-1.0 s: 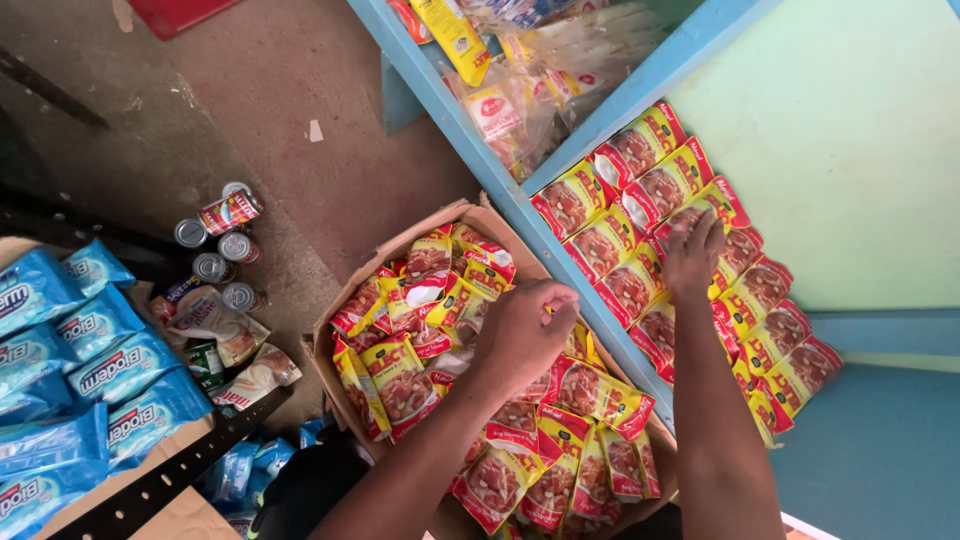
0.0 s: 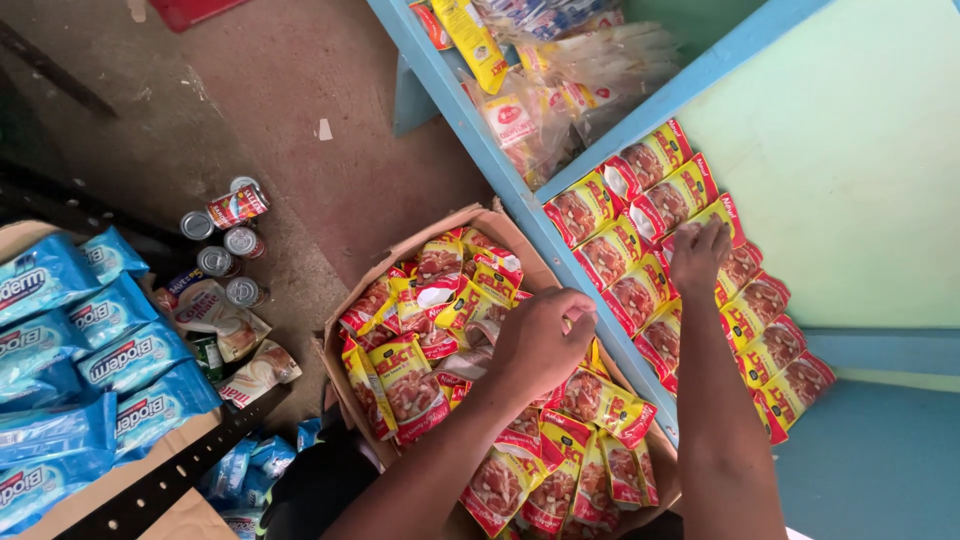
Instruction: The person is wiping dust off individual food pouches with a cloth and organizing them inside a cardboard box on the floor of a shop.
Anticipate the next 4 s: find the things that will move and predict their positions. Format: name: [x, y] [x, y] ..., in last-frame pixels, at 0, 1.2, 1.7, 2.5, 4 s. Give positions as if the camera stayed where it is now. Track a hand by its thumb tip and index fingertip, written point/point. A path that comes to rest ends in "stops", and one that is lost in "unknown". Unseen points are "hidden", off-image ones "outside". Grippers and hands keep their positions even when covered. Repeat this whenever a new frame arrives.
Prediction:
beige striped cloth: [471, 354] [553, 370] [603, 356] [615, 361] [545, 264]
red and yellow food pouch: [705, 233] [781, 254] stops
left hand: [591, 320]/[591, 312] [579, 356]/[579, 328] [595, 377]/[596, 319] [603, 349]/[602, 310] [551, 259]/[525, 230]
right hand: [686, 225]/[714, 220] [534, 366]/[531, 337] [591, 368]/[591, 330] [603, 357]/[594, 325] [539, 382]/[538, 338]

